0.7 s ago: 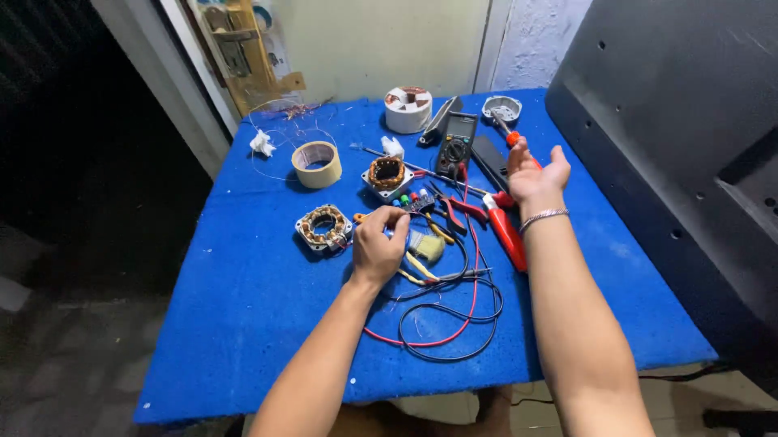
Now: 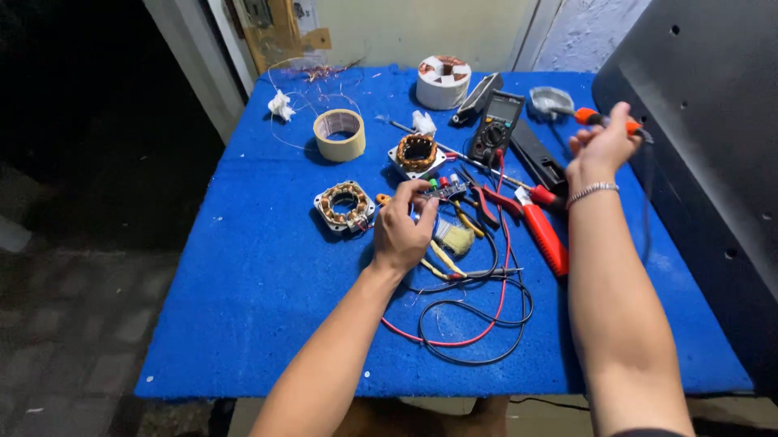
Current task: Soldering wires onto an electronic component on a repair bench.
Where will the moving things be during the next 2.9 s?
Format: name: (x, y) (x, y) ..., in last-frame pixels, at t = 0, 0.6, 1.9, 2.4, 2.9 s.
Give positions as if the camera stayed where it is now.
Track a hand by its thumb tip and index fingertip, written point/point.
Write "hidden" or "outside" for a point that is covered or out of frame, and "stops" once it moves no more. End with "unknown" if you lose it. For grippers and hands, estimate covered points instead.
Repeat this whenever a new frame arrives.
orange soldering iron: (597, 119) (602, 165) (503, 171) (569, 154) (575, 174)
thin solder wire: (434, 195) (439, 208) (459, 214) (454, 201) (461, 169)
left hand: (432, 201)/(426, 191) (428, 205)/(426, 204) (456, 214)/(452, 207) (445, 206)/(442, 199) (449, 179)/(448, 175)
right hand: (624, 104)/(604, 125) (622, 156)/(618, 159) (489, 185)/(496, 168) (568, 152)/(575, 144) (590, 154)/(583, 173)

